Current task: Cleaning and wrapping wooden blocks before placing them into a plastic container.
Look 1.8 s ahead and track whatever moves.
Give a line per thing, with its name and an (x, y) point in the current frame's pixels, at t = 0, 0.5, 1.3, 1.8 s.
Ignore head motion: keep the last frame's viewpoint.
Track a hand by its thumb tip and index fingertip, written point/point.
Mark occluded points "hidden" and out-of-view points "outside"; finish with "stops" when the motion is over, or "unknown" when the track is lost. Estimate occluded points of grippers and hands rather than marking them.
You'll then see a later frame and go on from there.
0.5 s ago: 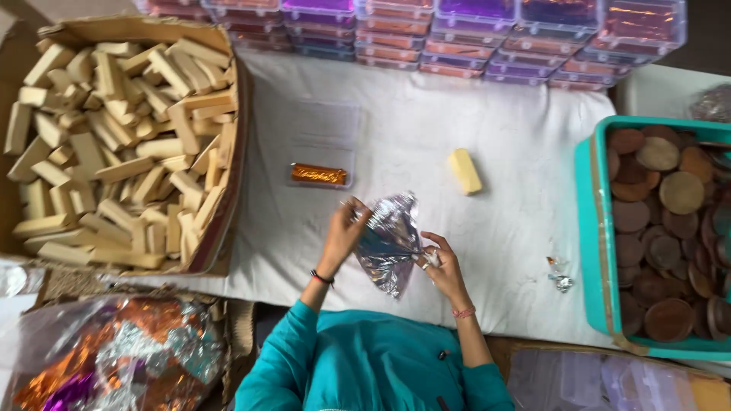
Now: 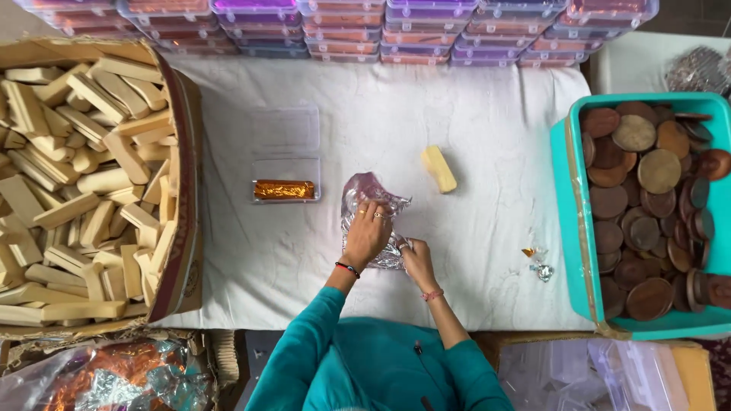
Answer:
pale yellow wooden block: (439, 169) (439, 169) (368, 184) (365, 182)
left hand: (384, 217)/(382, 206) (404, 226)/(387, 189) (403, 227)/(386, 205) (402, 259)/(396, 232)
right hand: (400, 238)/(402, 255) (425, 236)/(428, 229) (381, 194)/(382, 177) (379, 189)/(379, 172)

